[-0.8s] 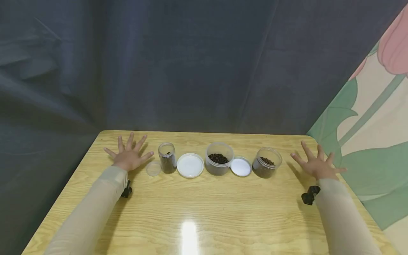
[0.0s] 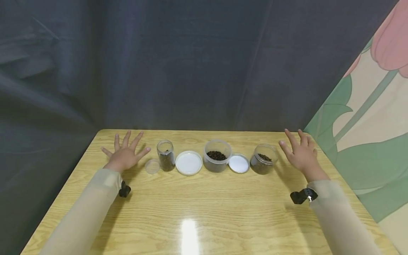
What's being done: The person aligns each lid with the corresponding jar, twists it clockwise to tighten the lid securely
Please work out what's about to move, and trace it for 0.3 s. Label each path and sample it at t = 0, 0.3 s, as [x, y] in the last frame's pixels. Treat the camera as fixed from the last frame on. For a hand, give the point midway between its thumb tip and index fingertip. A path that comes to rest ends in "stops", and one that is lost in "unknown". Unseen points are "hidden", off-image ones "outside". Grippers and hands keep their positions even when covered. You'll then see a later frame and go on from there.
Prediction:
right hand: [288, 135] [277, 136]

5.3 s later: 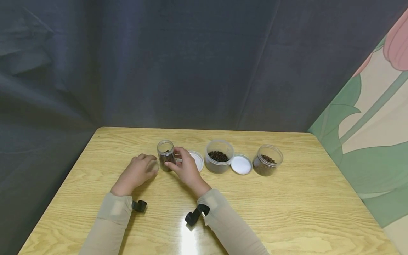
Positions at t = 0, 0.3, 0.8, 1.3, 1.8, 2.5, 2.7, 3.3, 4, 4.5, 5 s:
tall narrow clear jar of coffee beans: [166, 157] [166, 158] [167, 163] [169, 167] [171, 169] [172, 171] [172, 171] [173, 172] [174, 174] stops
small translucent plastic lid: [152, 166] [151, 165] [151, 162] [152, 160] [153, 158] [158, 153] [158, 151] [160, 150] [163, 156] [167, 159] [170, 162]
left hand: [161, 164] [160, 163] [160, 159] [161, 158] [162, 156] [164, 151] [163, 149] [165, 150] [166, 157] [168, 160] [171, 164]
right hand: [173, 155] [174, 157] [175, 162] [177, 166] [179, 168] [182, 170] [182, 171] [182, 171] stops

